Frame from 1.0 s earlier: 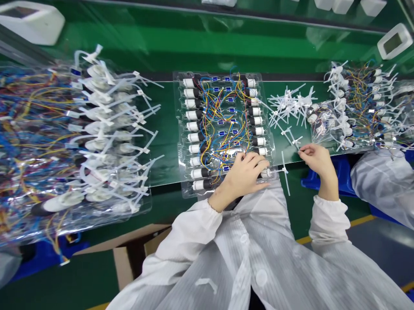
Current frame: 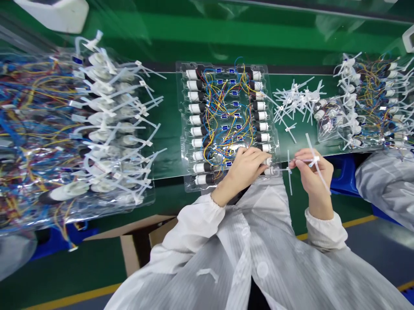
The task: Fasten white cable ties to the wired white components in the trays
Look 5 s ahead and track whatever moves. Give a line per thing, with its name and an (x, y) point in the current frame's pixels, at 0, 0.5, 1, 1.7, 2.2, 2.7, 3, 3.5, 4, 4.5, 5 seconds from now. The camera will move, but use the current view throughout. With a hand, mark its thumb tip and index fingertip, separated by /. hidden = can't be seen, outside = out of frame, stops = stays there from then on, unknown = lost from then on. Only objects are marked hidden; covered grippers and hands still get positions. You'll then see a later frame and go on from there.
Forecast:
white cable tie: (315, 160) (283, 159) (284, 156) (278, 159) (277, 163) (273, 158) (274, 159) (280, 154) stops
white cable tie: (289, 129) (289, 129) (289, 129) (289, 129) (289, 129) (289, 129) (289, 129) (289, 129) (289, 128) (323, 135) (296, 148)
left hand: (267, 163)/(270, 157) (268, 163)/(270, 157) (268, 163)/(269, 157) (268, 164)/(269, 158) (268, 165)/(269, 160) (269, 166)/(269, 161) (269, 166)/(269, 160) (268, 163)/(271, 159) (273, 157)/(272, 149) (267, 152)/(270, 148) (267, 153)/(269, 144)
right hand: (293, 161)/(296, 162) (269, 164)/(276, 162) (272, 159)/(279, 162) (267, 162)/(274, 165) (271, 165)/(274, 166) (269, 164)/(274, 167) (268, 163)/(274, 166) (298, 158)/(295, 144) (294, 130)/(288, 124) (301, 135)/(307, 135) (279, 154)/(287, 151)

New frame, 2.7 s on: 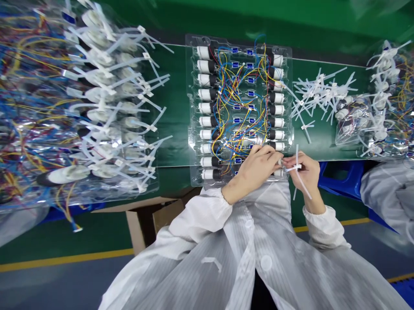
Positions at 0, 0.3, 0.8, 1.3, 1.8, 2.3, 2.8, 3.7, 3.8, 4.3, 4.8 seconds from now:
white cable tie: (298, 167) (298, 168) (307, 166) stops
white cable tie: (305, 127) (305, 127) (305, 127) (306, 126) (349, 142) (313, 151) (304, 151) stops
left hand: (279, 165)/(279, 160) (279, 165)/(280, 159) (281, 164)/(284, 159) (285, 157)/(284, 148) (280, 150)/(283, 146) (279, 151)/(283, 142) (279, 151)/(283, 141) (280, 151)/(281, 144) stops
right hand: (281, 164)/(286, 168) (280, 163)/(285, 167) (313, 161)/(312, 146) (311, 129)/(305, 121) (324, 138)/(329, 139) (294, 156)/(303, 153) (287, 149)/(292, 150) (284, 148)/(289, 148) stops

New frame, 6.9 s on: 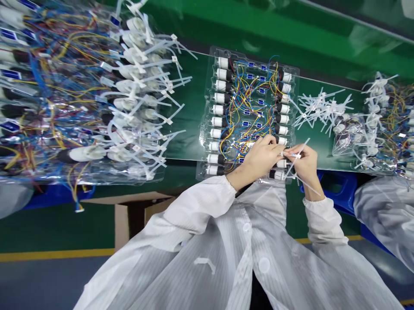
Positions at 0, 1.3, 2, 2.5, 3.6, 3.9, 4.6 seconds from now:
white cable tie: hidden (305, 115) (308, 140) (304, 144) (303, 145) (304, 145) (299, 147)
left hand: (283, 155)/(283, 151) (283, 145)/(283, 143) (283, 146)/(286, 139) (283, 146)/(284, 140) stops
right hand: (279, 154)/(290, 155) (295, 122)/(297, 127) (289, 142)/(300, 141) (287, 142)/(296, 145) (284, 143)/(295, 146) (286, 143)/(294, 146) (281, 143)/(292, 147)

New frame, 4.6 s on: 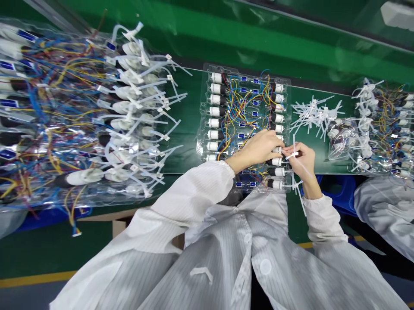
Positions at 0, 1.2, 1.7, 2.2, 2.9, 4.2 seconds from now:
white cable tie: hidden (327, 134) (319, 146) (318, 161) (299, 135) (292, 144)
left hand: (280, 154)/(281, 150) (281, 145)/(281, 141) (279, 144)/(280, 138) (277, 144)/(281, 140) (274, 144)/(277, 143) (276, 142)/(277, 137)
right hand: (277, 151)/(288, 154) (323, 137)/(324, 140) (314, 160)/(318, 156) (317, 167)/(321, 169) (285, 134)/(291, 133) (278, 138)/(286, 143)

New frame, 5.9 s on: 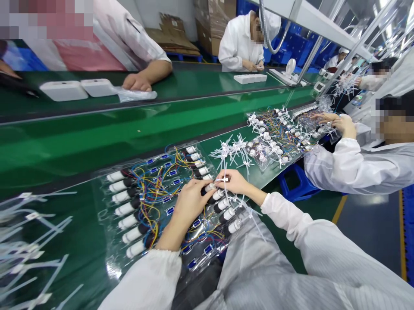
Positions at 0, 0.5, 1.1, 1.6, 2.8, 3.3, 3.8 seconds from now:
white cable tie: hidden hidden hidden hidden hidden (242, 162) (211, 167)
left hand: (213, 188)/(213, 182) (214, 187)/(214, 183) (212, 182)/(214, 179) (209, 177)/(210, 176) (208, 179)/(208, 177) (208, 179)/(205, 176) unknown
right hand: (208, 189)/(219, 182) (205, 189)/(220, 183) (247, 172)/(250, 169) (238, 166)/(245, 171) (252, 166)/(250, 172) (228, 162)/(233, 168) (203, 173)/(205, 171)

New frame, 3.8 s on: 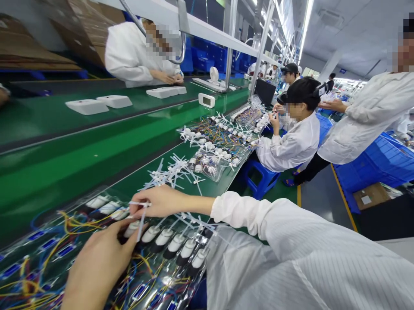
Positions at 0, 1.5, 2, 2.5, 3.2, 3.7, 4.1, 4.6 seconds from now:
white cable tie: (145, 206) (154, 206) (137, 211) (140, 207) (155, 205) (154, 201) stops
right hand: (134, 218)/(137, 214) (128, 224)/(139, 218) (135, 217)/(132, 222) (136, 219)/(139, 218) (144, 222)/(146, 214) (134, 218)/(153, 208) (127, 217)/(153, 206) unknown

